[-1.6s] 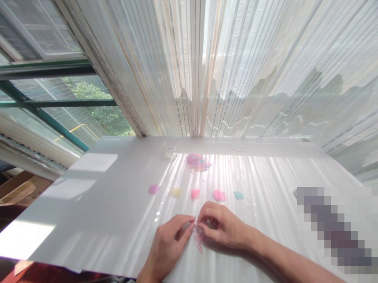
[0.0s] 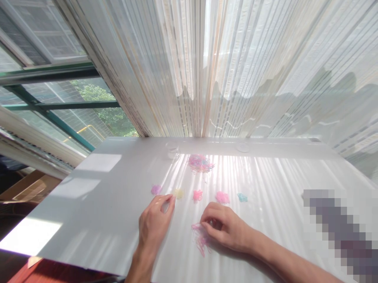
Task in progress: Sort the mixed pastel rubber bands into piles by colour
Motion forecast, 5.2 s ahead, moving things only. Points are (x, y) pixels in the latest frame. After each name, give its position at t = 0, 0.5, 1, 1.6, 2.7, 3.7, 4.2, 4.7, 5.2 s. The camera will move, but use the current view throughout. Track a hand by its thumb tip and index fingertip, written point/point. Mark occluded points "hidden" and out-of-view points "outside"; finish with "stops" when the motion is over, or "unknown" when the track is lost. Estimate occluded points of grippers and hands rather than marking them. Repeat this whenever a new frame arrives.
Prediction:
left hand: (170, 199)/(172, 199) (189, 228)/(198, 227) (198, 241)/(203, 224) (200, 245)/(205, 226) (201, 244)/(208, 226) (202, 246)/(207, 228) (198, 232)/(200, 225) (195, 230)/(199, 234) (194, 230)/(199, 235)
right hand: (206, 225)/(204, 230) (215, 226)/(209, 228) (215, 237)/(213, 234) (215, 228)/(214, 232) (212, 228)/(211, 230) (222, 222)/(220, 225) (216, 229)/(214, 231) (216, 232)/(212, 233) (210, 235)/(207, 230)

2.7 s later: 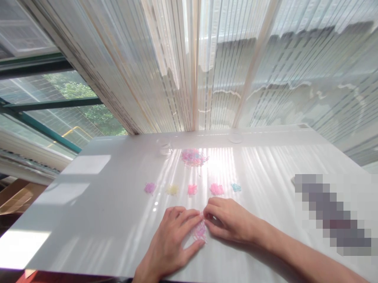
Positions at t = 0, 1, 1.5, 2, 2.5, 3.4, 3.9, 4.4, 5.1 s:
left hand: (198, 236)/(204, 219) (199, 238)/(203, 221) (194, 226)/(195, 218) (191, 224)/(195, 227) (190, 224)/(194, 228) (196, 224)/(197, 226) stops
right hand: (208, 220)/(207, 222) (217, 213)/(215, 217) (212, 220)/(210, 222) (212, 224)/(208, 225) (206, 227)/(203, 223) (205, 225)/(202, 225) stops

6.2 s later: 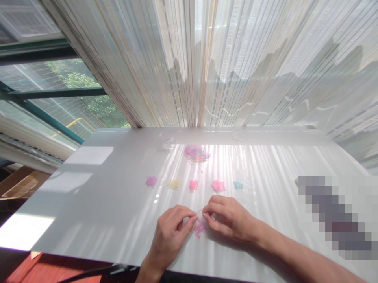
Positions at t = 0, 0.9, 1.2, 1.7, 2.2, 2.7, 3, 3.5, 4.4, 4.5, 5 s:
left hand: (193, 217)/(196, 219) (158, 190)/(161, 191) (164, 187)/(166, 187) (163, 186)/(165, 187) (185, 218)/(191, 214) (186, 216)/(189, 221) (186, 216)/(190, 218) (186, 218)/(189, 223) (190, 218)/(194, 216) (191, 217)/(194, 211) (191, 212)/(194, 214)

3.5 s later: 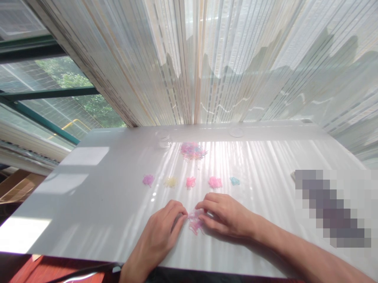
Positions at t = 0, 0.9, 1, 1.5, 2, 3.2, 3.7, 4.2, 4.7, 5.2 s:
pink rubber band: hidden (195, 208) (196, 208) (197, 207) hidden (220, 184) stops
left hand: (182, 215)/(186, 220) (187, 215)/(191, 213) (188, 214)/(190, 208) (187, 209)/(191, 211) (189, 210)/(192, 212) (187, 210)/(191, 208) (185, 207)/(189, 208) stops
right hand: (201, 217)/(197, 213) (204, 208)/(201, 210) (204, 208)/(201, 210) (205, 208)/(201, 211) (202, 214)/(200, 212) (222, 184)/(226, 188) (225, 186)/(227, 190) (225, 182)/(226, 189) (228, 187)/(229, 190) (224, 184)/(226, 189)

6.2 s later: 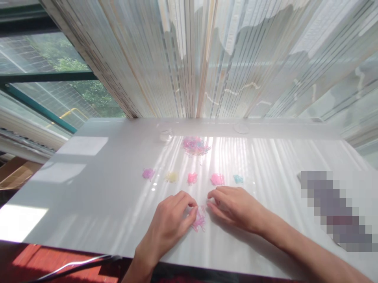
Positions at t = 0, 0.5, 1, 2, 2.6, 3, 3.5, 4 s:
left hand: (192, 206)/(194, 212) (194, 209)/(197, 213) (194, 208)/(198, 210) (192, 207)/(195, 207) (193, 206)/(195, 205) (195, 208)/(197, 205) (193, 206)/(197, 204) (192, 205)/(193, 205)
right hand: (212, 203)/(213, 205) (206, 211)/(206, 214) (206, 209)/(205, 212) (227, 171)/(223, 172) (207, 205)/(205, 202) (206, 203)/(206, 202) (207, 201)/(206, 205) (206, 206)/(210, 209)

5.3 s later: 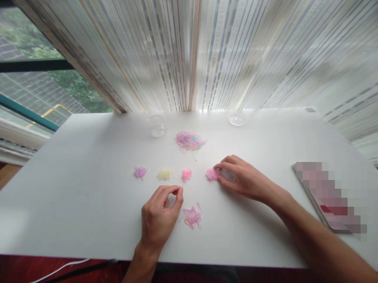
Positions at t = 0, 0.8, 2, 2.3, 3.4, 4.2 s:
pink rubber band: hidden hidden (220, 174) (213, 179) (209, 185) (214, 170)
left hand: (179, 190)/(180, 192) (179, 190)/(181, 191) (185, 193)/(188, 194) (203, 194)/(204, 188) (202, 183)/(208, 190) (202, 184)/(203, 189)
right hand: (220, 177)/(213, 173) (221, 175)/(219, 175) (227, 172)/(225, 175) (219, 180)/(216, 181) (216, 184)/(213, 187) (218, 170)/(216, 170)

